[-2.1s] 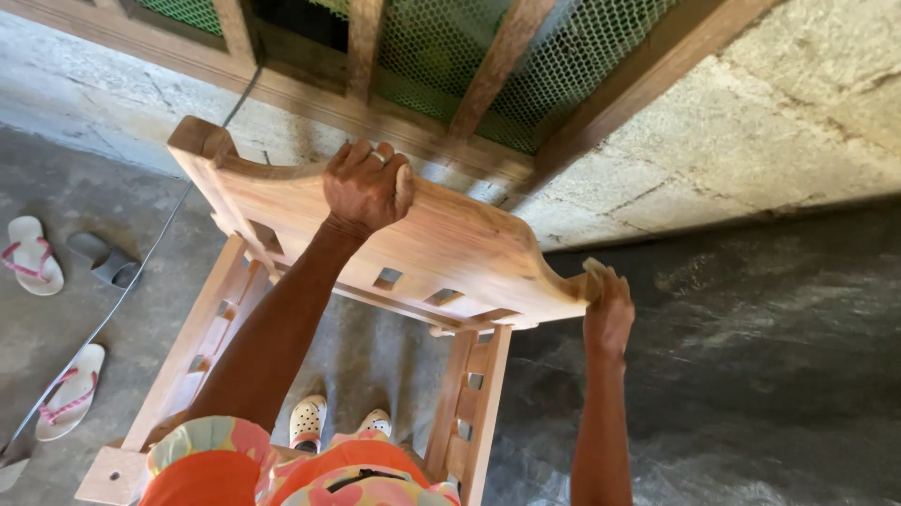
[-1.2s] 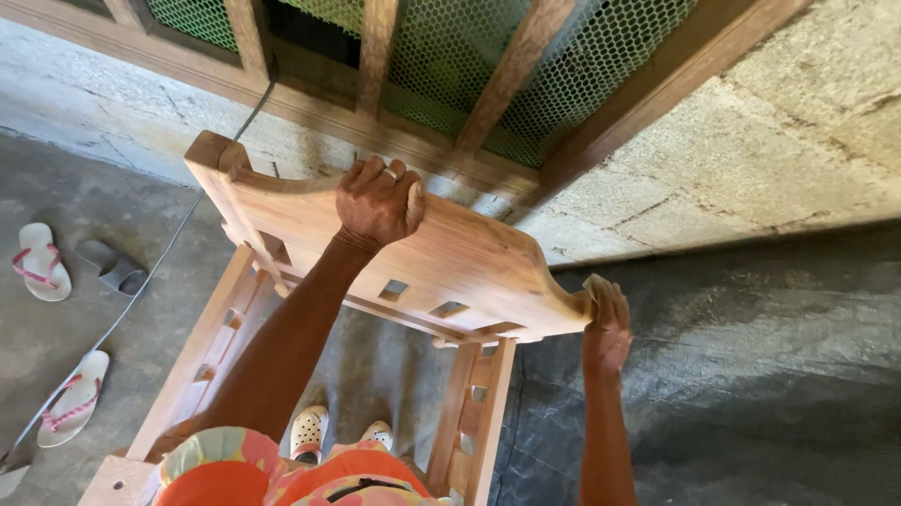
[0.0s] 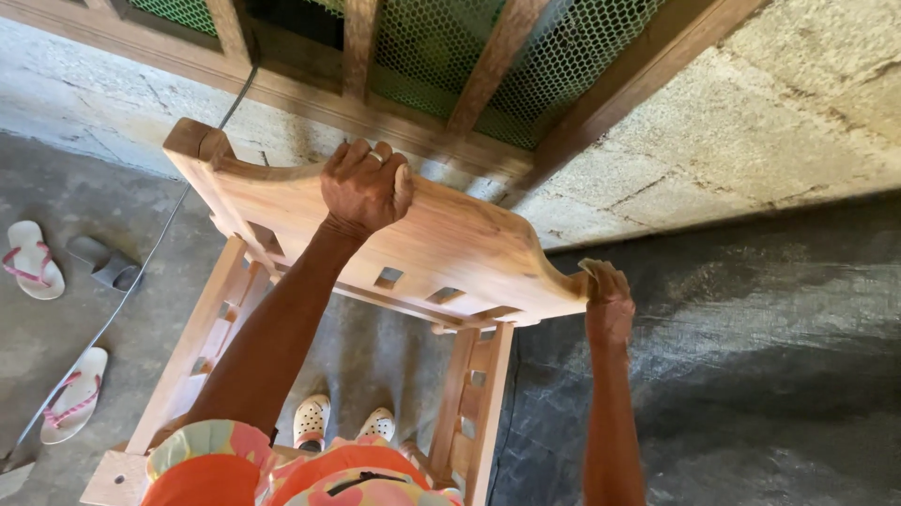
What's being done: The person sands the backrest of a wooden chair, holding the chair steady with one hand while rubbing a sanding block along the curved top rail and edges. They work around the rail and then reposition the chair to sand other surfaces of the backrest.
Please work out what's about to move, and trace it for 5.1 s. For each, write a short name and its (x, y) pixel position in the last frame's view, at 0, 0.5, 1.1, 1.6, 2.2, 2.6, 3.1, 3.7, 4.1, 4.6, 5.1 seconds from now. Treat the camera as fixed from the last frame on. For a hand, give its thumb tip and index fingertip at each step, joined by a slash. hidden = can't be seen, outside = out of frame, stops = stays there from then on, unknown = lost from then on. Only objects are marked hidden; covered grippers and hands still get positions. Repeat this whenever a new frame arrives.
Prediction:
folded sandpaper: (591, 268) (588, 272) (599, 267) (588, 269) (589, 282) (589, 287) (593, 292) (599, 275) (600, 277) (595, 276) (588, 280)
right hand: (590, 274)/(586, 262) (591, 274)/(588, 262) (609, 276)/(602, 257) (592, 277)/(588, 262) (592, 319)/(592, 285) (590, 320)/(588, 286) (598, 328)/(597, 292) (596, 301)/(594, 272) (603, 302)/(596, 273) (594, 305)/(591, 275) (591, 306)/(586, 279)

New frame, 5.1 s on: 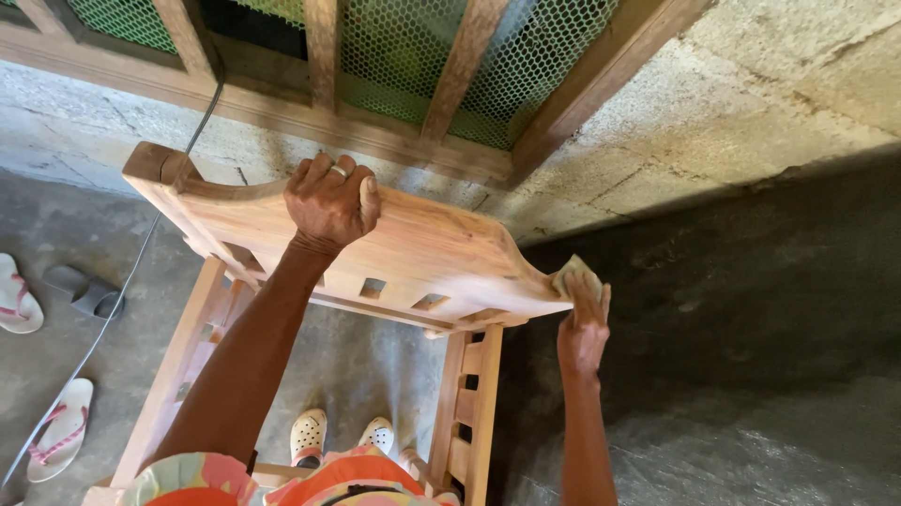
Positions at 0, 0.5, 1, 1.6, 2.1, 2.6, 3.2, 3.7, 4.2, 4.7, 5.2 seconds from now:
wooden chair: (377, 274) (387, 271) (393, 275) (385, 267) (383, 274) (381, 270) (382, 275) (378, 271) (359, 278) (381, 272) (372, 274)
folded sandpaper: (574, 277) (597, 328) (594, 285) (541, 341) (594, 299) (574, 314) (557, 330) (526, 379) (526, 389) (588, 342) (565, 261)
left hand: (369, 172)/(365, 177) (361, 171)/(361, 180) (356, 172)/(353, 173) (359, 163)/(351, 177) (366, 165)/(361, 171) (369, 166)/(363, 174) (357, 172)/(347, 173) (533, 330)/(560, 297) (566, 291)/(551, 282) (512, 205)/(502, 179) (382, 163)/(344, 167)
right hand: (579, 302)/(572, 276) (608, 339)/(604, 317) (602, 313)/(598, 279) (554, 349)/(555, 336) (595, 304)/(609, 291) (586, 320)/(596, 304) (564, 341)/(576, 321) (538, 391)/(542, 369) (541, 397)/(544, 382) (603, 357)/(604, 343) (581, 277)/(580, 254)

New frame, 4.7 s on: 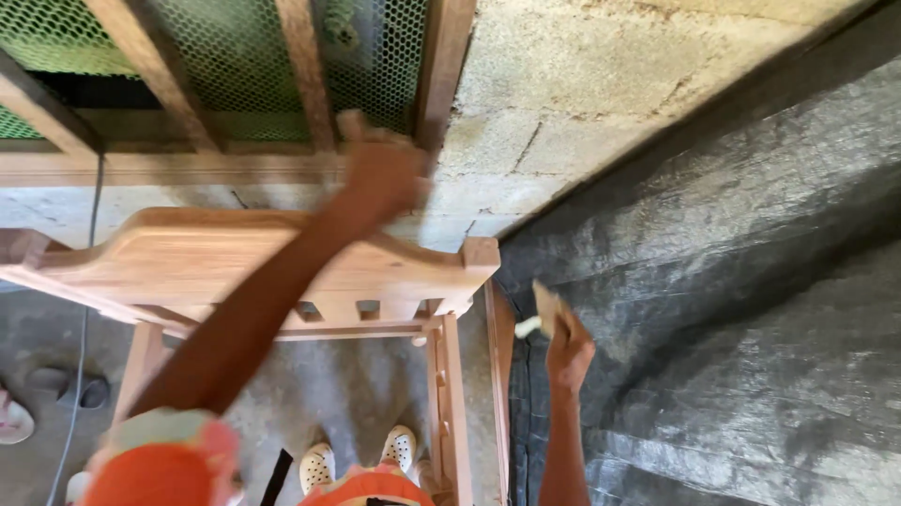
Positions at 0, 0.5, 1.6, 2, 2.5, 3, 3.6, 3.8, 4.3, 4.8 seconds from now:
wooden chair: (303, 295) (294, 300) (288, 292) (285, 295) (283, 296) (283, 296) (287, 296) stops
folded sandpaper: (545, 308) (489, 235) (499, 245) (492, 239) (493, 237) (495, 237) (497, 238) (485, 237) (492, 238) (497, 238)
left hand: (417, 194)/(403, 171) (260, 190)/(232, 204) (254, 174)/(233, 186) (257, 175)/(235, 188) (253, 171)/(234, 179) stops
right hand: (562, 319)/(562, 305) (509, 246)/(501, 224) (513, 259)/(508, 239) (504, 253)/(490, 232) (510, 251)/(496, 230) (508, 249)/(495, 230) (511, 244)/(501, 226) (496, 247)/(484, 230) (505, 246)/(491, 229) (514, 248)/(498, 228)

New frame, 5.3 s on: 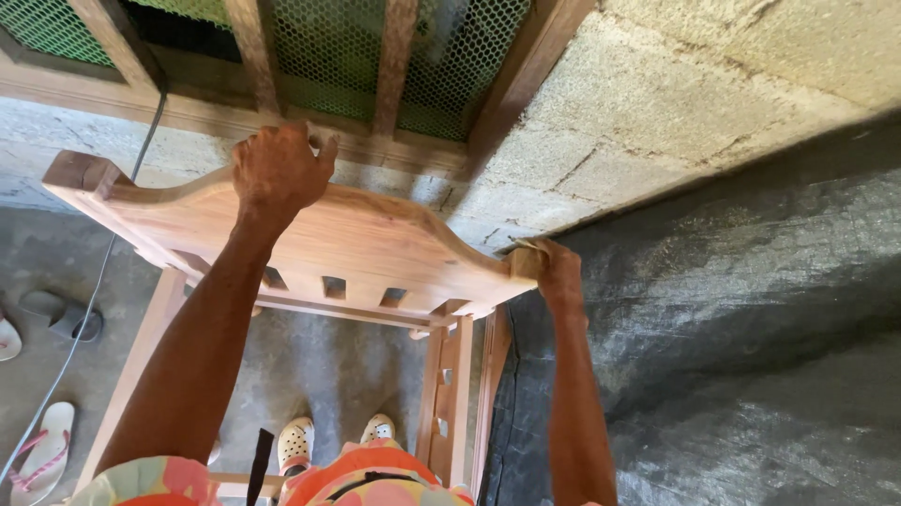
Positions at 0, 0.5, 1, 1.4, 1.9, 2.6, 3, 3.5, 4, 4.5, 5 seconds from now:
right hand: (543, 250)/(531, 235) (540, 270)/(526, 238) (530, 251)/(526, 238) (536, 267)/(525, 244) (528, 256)/(520, 246) (530, 273)/(526, 246) (535, 277)/(523, 246) (527, 257)/(525, 241) (537, 256)/(528, 244) (532, 253)/(528, 241) (529, 254)/(529, 236)

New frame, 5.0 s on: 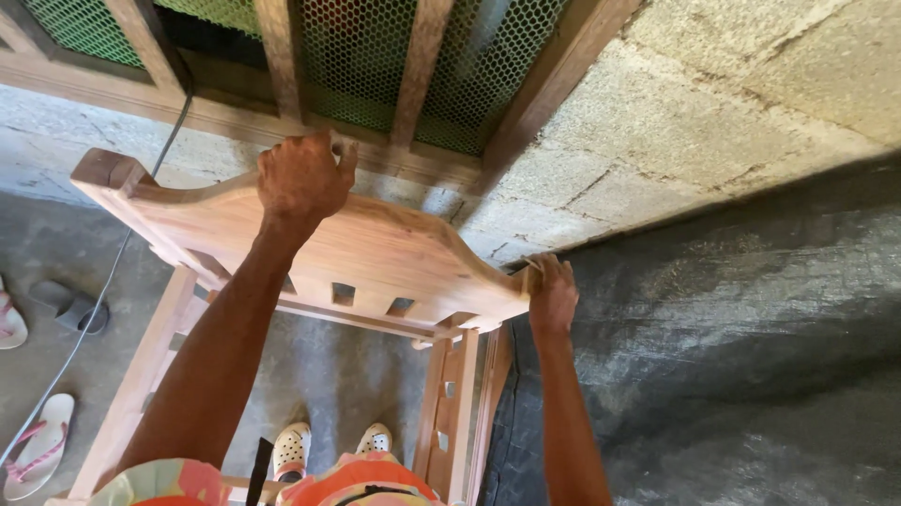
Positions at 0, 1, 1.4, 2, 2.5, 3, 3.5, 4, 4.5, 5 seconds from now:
folded sandpaper: (532, 267) (532, 271) (531, 268) (535, 274) (543, 263) (557, 273) (552, 271) (544, 265) stops
right hand: (540, 267)/(541, 250) (542, 290)/(536, 264) (544, 291)/(532, 260) (547, 298)/(537, 267) (559, 264)/(548, 249) (564, 276)/(560, 263) (553, 275)/(550, 262) (556, 278)/(546, 255) (546, 274)/(542, 255) (541, 271)/(545, 254)

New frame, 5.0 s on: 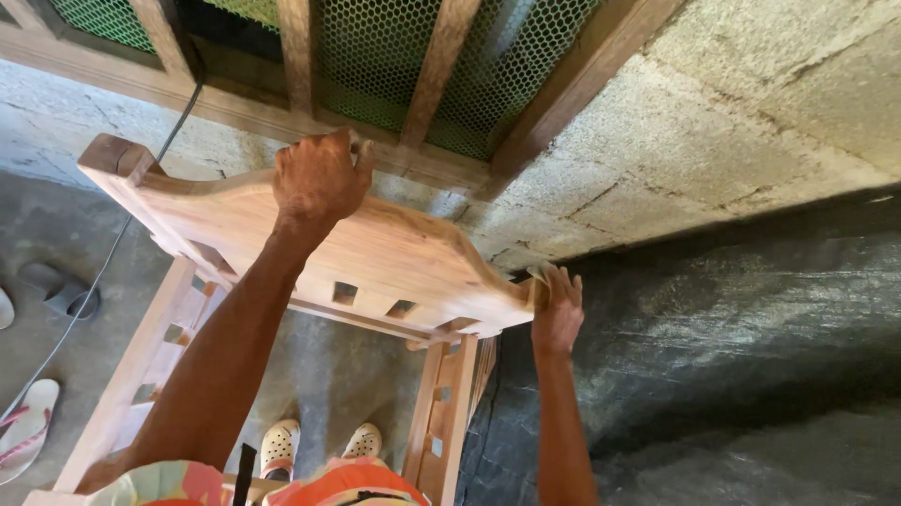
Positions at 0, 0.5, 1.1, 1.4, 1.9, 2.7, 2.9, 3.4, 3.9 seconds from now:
wooden chair: (349, 277) (348, 278) (351, 279) (334, 279) (308, 288) (333, 288) (337, 290) (338, 284) (339, 280)
folded sandpaper: (541, 275) (538, 277) (544, 271) (550, 290) (543, 291) (550, 277) (563, 280) (562, 302) (564, 308)
right hand: (543, 283)/(548, 267) (547, 299)/(543, 268) (545, 280)/(546, 263) (550, 318)/(548, 291) (548, 312)/(538, 289) (550, 284)/(550, 267) (577, 286)/(576, 268) (563, 293)/(567, 285) (561, 313)/(559, 301)

